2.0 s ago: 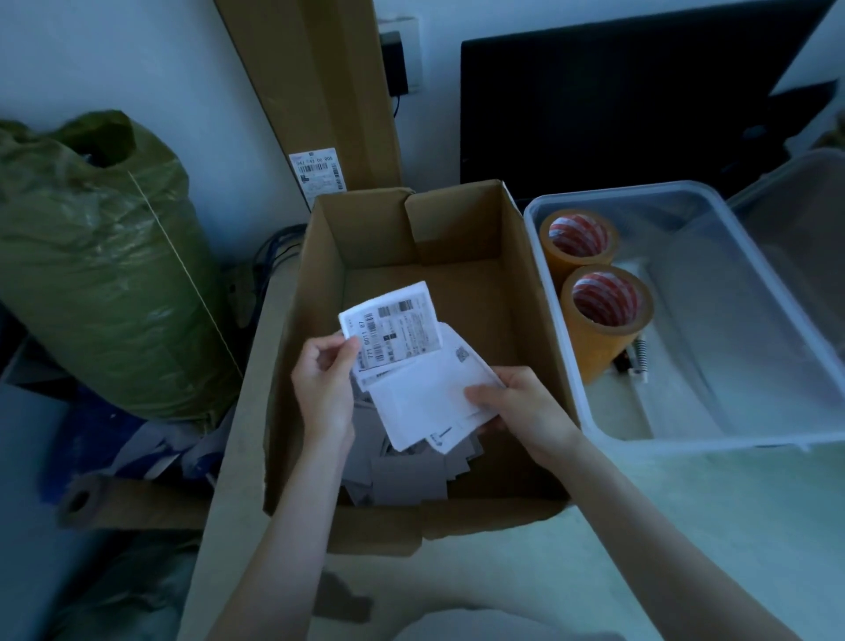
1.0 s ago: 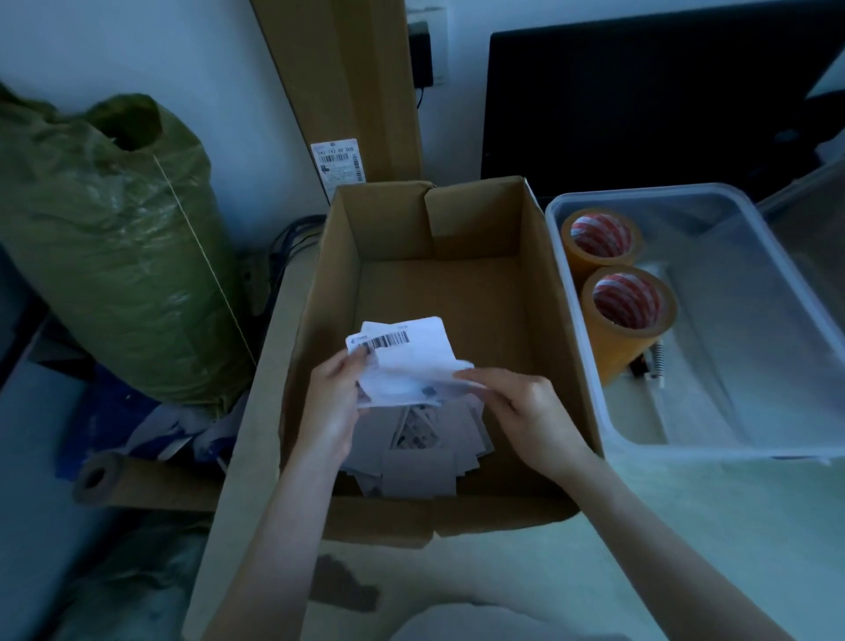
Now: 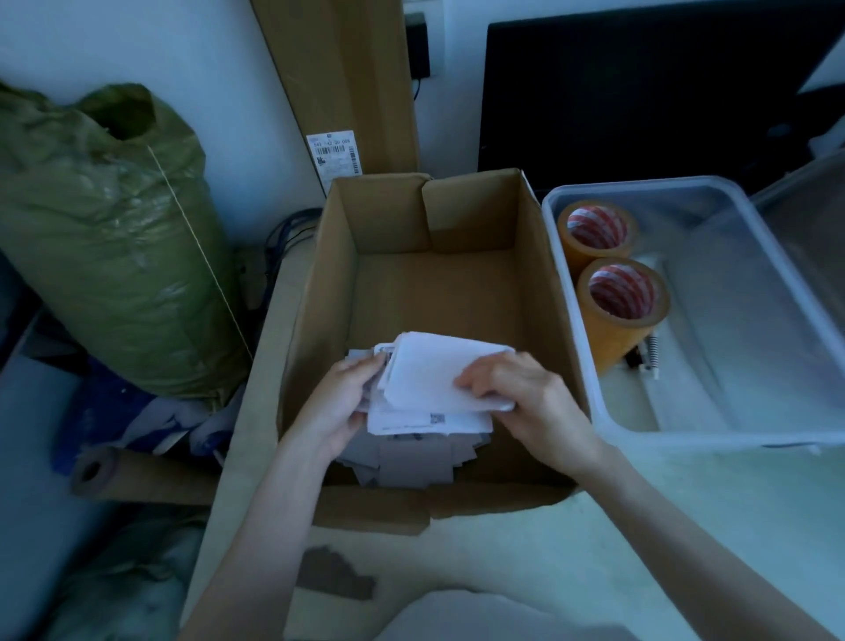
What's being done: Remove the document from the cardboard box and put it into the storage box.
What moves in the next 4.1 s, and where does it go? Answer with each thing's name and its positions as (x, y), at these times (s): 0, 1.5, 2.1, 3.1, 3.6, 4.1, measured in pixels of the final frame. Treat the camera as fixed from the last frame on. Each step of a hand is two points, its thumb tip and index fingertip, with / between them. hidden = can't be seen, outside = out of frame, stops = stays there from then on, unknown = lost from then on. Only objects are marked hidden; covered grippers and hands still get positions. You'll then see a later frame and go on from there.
stack of white shipping labels: (438, 382) (420, 363) (453, 344) (614, 409) (624, 405) (624, 405)
left hand: (388, 352)/(410, 365) (407, 374)/(391, 356) (425, 334)/(429, 327) (516, 356)/(516, 346) (467, 366)/(471, 362) (406, 429)/(418, 379)
right hand: (486, 396)/(473, 391) (461, 366)/(443, 353) (489, 340)/(473, 322) (644, 390)/(634, 381) (651, 347)/(648, 340) (488, 394)/(482, 388)

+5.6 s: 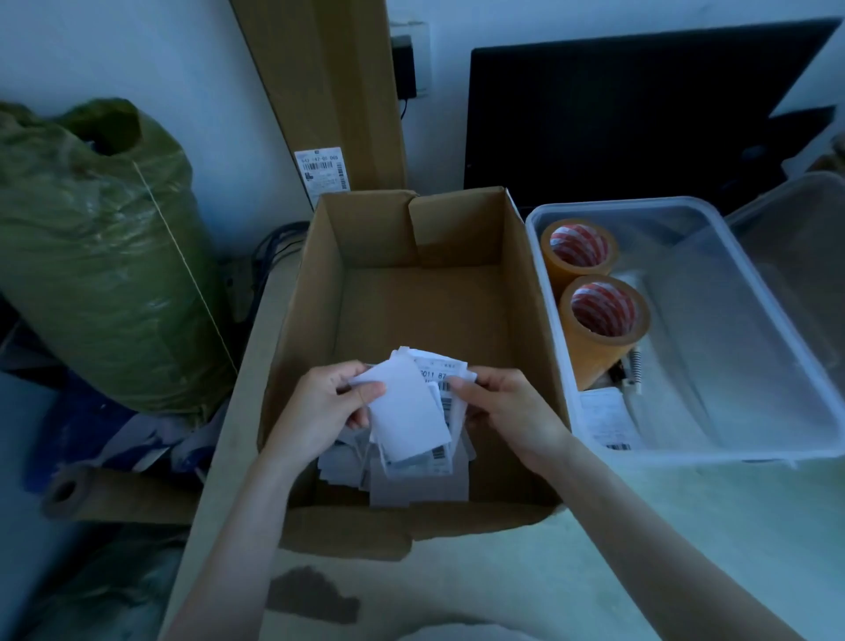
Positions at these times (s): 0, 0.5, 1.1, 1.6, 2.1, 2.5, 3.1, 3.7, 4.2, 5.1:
stack of printed shipping labels: (415, 407) (468, 369) (440, 400) (451, 394) (449, 378) (469, 375) (475, 378) (476, 385) (468, 389) (471, 389)
left hand: (381, 383)/(388, 390) (346, 393)/(361, 393) (380, 358)/(383, 352) (377, 353)/(382, 342) (413, 413)/(430, 406) (410, 393)/(426, 359) (382, 402)/(385, 403) (412, 368)/(417, 371) (419, 370)/(419, 371) (372, 398)/(364, 379)
right hand: (453, 379)/(438, 392) (499, 359)/(484, 345) (459, 374)/(439, 375) (461, 382)/(454, 366) (475, 366)/(459, 348) (484, 364)/(474, 341) (494, 369)/(486, 344) (493, 376)/(478, 356) stops

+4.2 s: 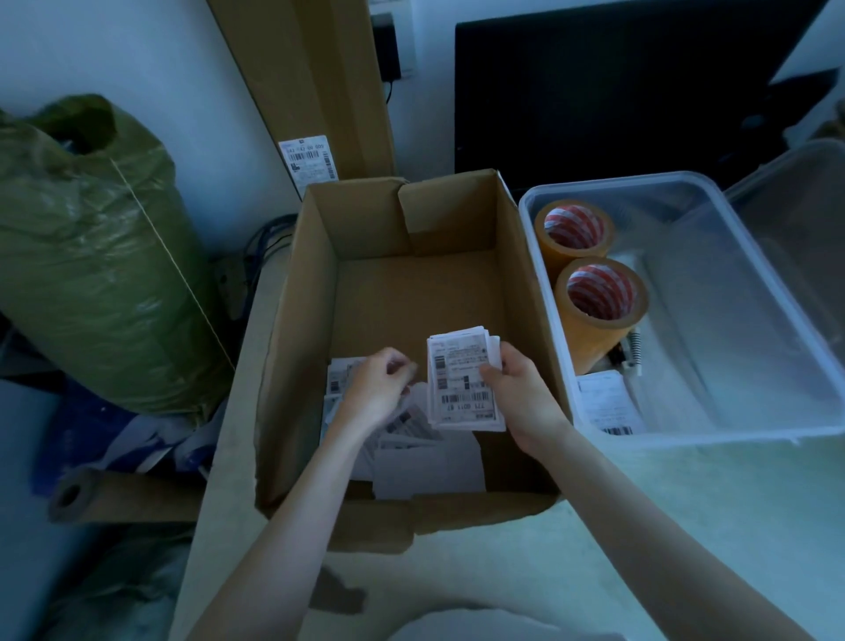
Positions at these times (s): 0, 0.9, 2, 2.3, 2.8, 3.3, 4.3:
stack of printed shipping labels: (465, 379) (467, 379) (467, 384) (474, 368) (466, 365) (463, 368) (473, 364)
left hand: (415, 362)/(415, 363) (370, 391)/(361, 372) (385, 334)/(392, 330) (386, 375)/(397, 382) (403, 387)/(421, 379) (380, 348)/(376, 355) (378, 383)/(359, 367)
right hand: (479, 362)/(465, 347) (484, 364)/(470, 347) (484, 370)/(469, 348) (486, 352)/(468, 332) (487, 356)/(476, 336) (481, 355)/(468, 333) (492, 353)/(485, 327)

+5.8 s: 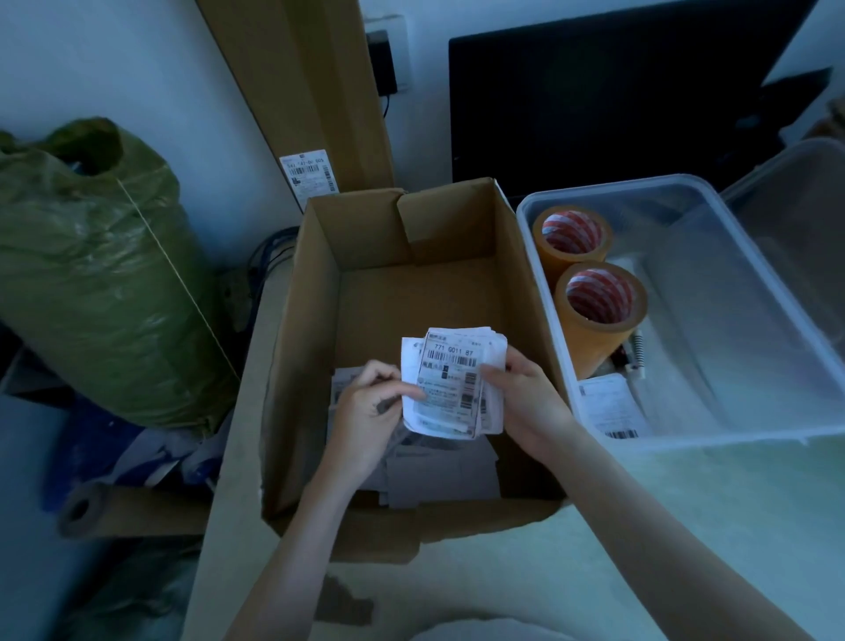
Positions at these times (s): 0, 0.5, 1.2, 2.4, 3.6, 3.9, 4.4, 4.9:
stack of printed shipping labels: (453, 383) (451, 380) (424, 417) (494, 367) (600, 417) (607, 409) stops
bundle of barcode shipping labels: hidden hidden hidden hidden hidden hidden (432, 433) (422, 451)
left hand: (410, 401)/(425, 396) (422, 371)/(425, 358) (399, 410)/(400, 403) (449, 364)/(454, 385) (510, 371)/(522, 373) (486, 378)/(498, 380) (422, 446)/(424, 439) (411, 459)/(416, 447)
right hand: (478, 366)/(462, 343) (468, 367)/(454, 345) (444, 413)/(440, 410) (518, 357)/(516, 358) (638, 392)/(606, 388) (648, 380)/(619, 374) (520, 378)/(508, 370) (471, 406)/(457, 401)

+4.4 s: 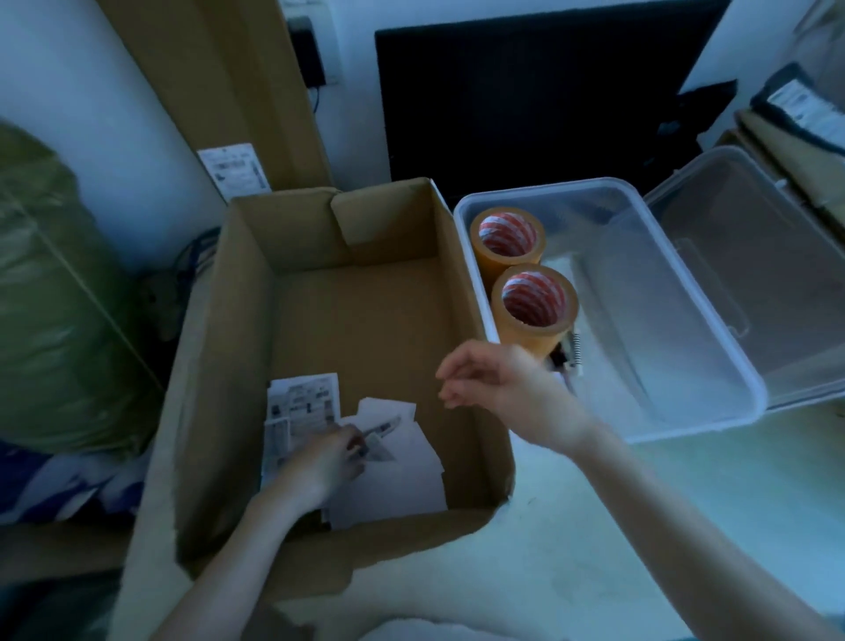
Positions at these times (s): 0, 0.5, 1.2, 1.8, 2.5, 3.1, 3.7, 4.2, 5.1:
bundle of barcode shipping labels: (374, 443) (364, 463) (318, 413) (357, 408) (371, 384) (378, 378) (363, 375) (362, 399) (381, 381)
left hand: (363, 457)/(366, 450) (352, 472)/(357, 459) (292, 414)/(301, 410) (322, 408)/(341, 411) (308, 386)/(323, 346) (359, 463)/(363, 380) (327, 393)/(319, 369) (331, 391)/(336, 371) (342, 415)/(337, 405)
right hand: (453, 388)/(441, 380) (409, 416)/(395, 411) (408, 374)/(409, 392) (405, 390)/(386, 400) (411, 397)/(420, 331) (413, 372)/(420, 333) (399, 375)/(392, 355) (389, 379)/(374, 374) (410, 361)/(394, 364)

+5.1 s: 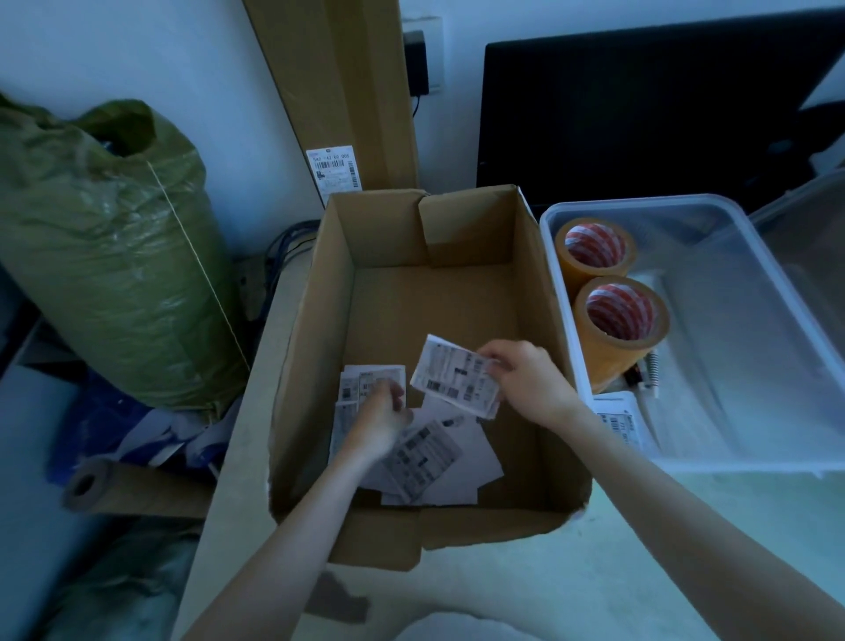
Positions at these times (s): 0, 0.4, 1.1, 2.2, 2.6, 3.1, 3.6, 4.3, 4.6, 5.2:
bundle of barcode shipping labels: (458, 375) (485, 363) (490, 364) (471, 370) (474, 371) (479, 371) (477, 373) (478, 371) (479, 371) (485, 372)
single printed shipping label: hidden hidden hidden hidden hidden hidden hidden (375, 409) (373, 411) (408, 343)
left hand: (412, 405)/(406, 395) (411, 458)/(405, 429) (404, 403)/(410, 418) (391, 409)/(353, 392) (401, 416)/(351, 389) (374, 362)/(382, 360) (420, 386)/(426, 392) (372, 421)/(369, 380) (373, 431)/(373, 397) (385, 335)/(392, 335)
right hand: (489, 359)/(472, 361) (525, 368)/(508, 359) (521, 382)/(512, 365) (502, 389)/(491, 377) (504, 387)/(493, 376) (508, 388)/(497, 376) (501, 387)/(489, 378) (507, 385)/(498, 375) stops

